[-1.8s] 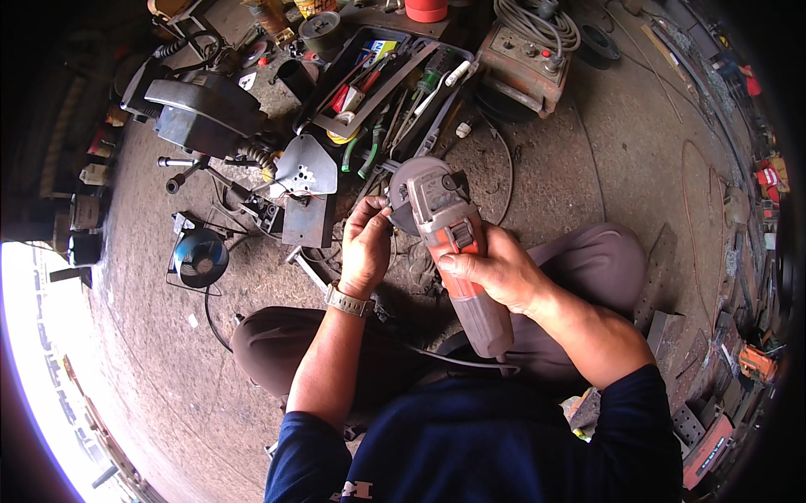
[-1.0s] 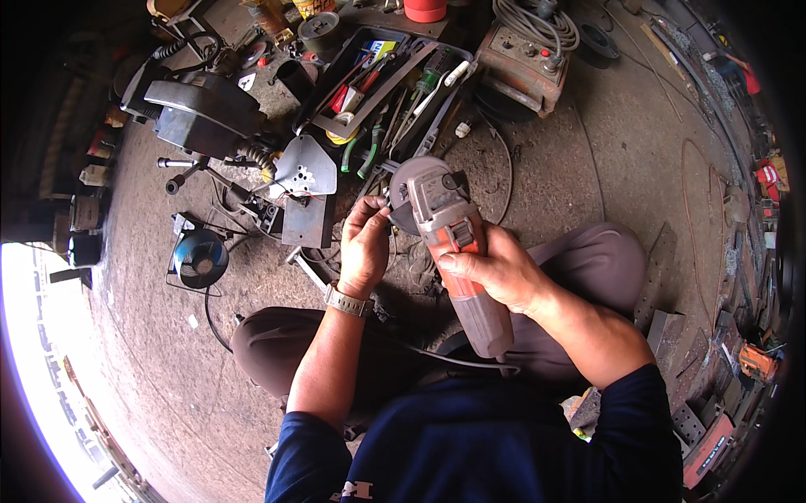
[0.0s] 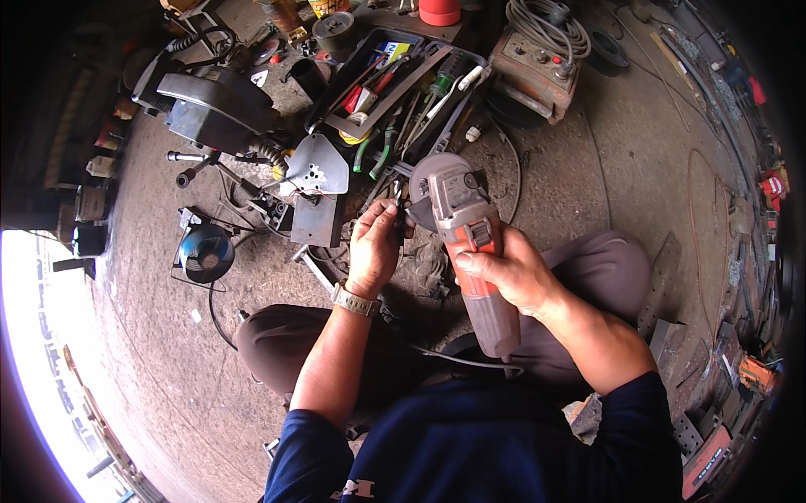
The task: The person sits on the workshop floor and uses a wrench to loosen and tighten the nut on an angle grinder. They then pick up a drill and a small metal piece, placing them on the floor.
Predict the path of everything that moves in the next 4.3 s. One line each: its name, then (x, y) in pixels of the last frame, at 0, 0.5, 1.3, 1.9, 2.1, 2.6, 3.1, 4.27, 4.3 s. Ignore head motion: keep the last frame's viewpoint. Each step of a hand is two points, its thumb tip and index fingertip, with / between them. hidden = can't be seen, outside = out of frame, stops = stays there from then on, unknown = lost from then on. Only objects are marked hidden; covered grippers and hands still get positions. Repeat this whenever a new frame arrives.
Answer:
orange and grey angle grinder: (474, 248) (479, 247) (495, 247) (498, 245) (499, 243) (498, 243) (498, 243) (483, 220) (482, 219)
metal drill bit: (397, 202) (402, 206) (408, 208) (409, 209) (410, 208) (406, 204) (402, 202) (294, 221) (294, 223)
left hand: (391, 205)/(401, 207) (395, 211)/(406, 213) (404, 214)/(411, 212) (408, 217)/(406, 208) (411, 217)/(406, 209) (411, 214)/(404, 209) (410, 209)/(401, 208) (277, 211)/(281, 203) (278, 216)/(282, 208)
right hand: (462, 258)/(454, 243) (470, 258)/(461, 243) (510, 228)/(485, 231) (493, 233)/(489, 223) (493, 229)/(490, 221) (491, 227)/(488, 219) (491, 227)/(489, 218) (476, 210)/(480, 205) (475, 210)/(479, 205)

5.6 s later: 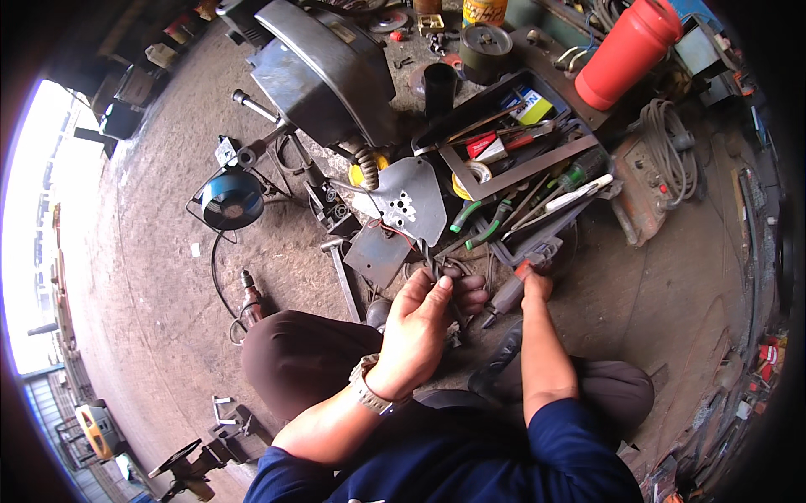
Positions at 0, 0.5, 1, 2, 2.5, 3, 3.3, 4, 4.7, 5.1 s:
metal drill bit: (442, 283) (471, 283) (485, 301) (505, 300) (507, 337) (529, 347) (536, 352) (488, 334) (481, 324) (464, 336)
red electric drill: (253, 304) (253, 304) (253, 304) (253, 304) (253, 304) (253, 304) (259, 313) (282, 311) (318, 312) (302, 295)
left hand: (443, 280)/(457, 274) (463, 270)/(475, 262) (485, 293)/(498, 282) (504, 305)/(499, 286) (486, 360)/(484, 331) (285, 335)/(273, 337) (274, 321)/(258, 323) (292, 323)/(285, 323) (322, 342)/(308, 329) (317, 319)/(281, 283)
right hand: (525, 264)/(535, 267) (482, 322)/(485, 297) (489, 316)/(487, 310) (494, 311)/(491, 308) (506, 331)/(499, 326) (532, 358)/(530, 354) (535, 358)/(535, 359) (498, 346)/(495, 343) (478, 334)/(472, 327) (429, 340)/(415, 339)

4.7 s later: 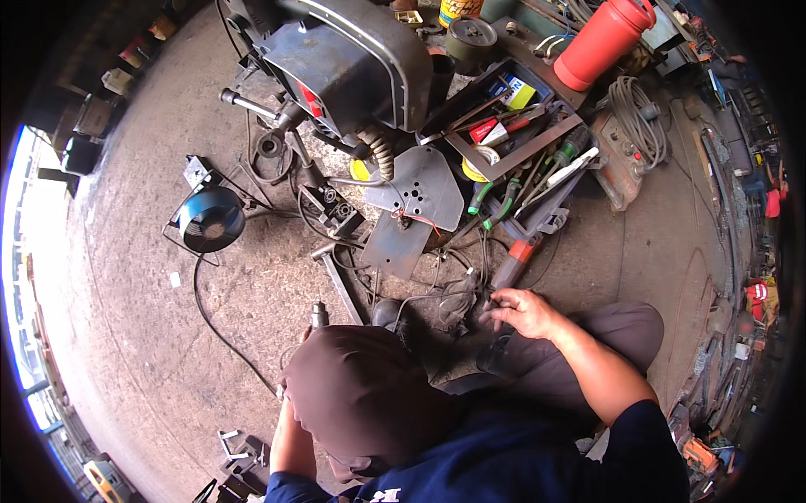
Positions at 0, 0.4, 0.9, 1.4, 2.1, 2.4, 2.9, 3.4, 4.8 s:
metal drill bit: (494, 304) (489, 315) (474, 308) (515, 301) (571, 276) (591, 266) (652, 293) (622, 301) (609, 299)
red electric drill: (317, 323) (307, 312) (288, 327) (474, 360) (528, 371) (552, 342) (608, 347) (588, 354) (583, 359)
grey metal plate with holes: (419, 189) (419, 189) (419, 189) (419, 189) (419, 189) (419, 189) (419, 189) (402, 180) (413, 190)
left hand: (326, 355)/(309, 343) (325, 329)/(278, 298) (331, 351)/(245, 234) (498, 375)/(406, 275) (488, 368)/(494, 335) (452, 401)/(458, 392) (372, 252)/(351, 240) (354, 184)/(358, 193) (353, 193)/(358, 202)
right hand: (493, 314)/(485, 309) (456, 326)/(442, 328) (447, 315)/(424, 289) (484, 309)/(454, 297) (526, 286)/(474, 292) (582, 269)/(532, 255) (652, 296)/(608, 264) (622, 303)/(580, 285) (610, 306)/(557, 294)

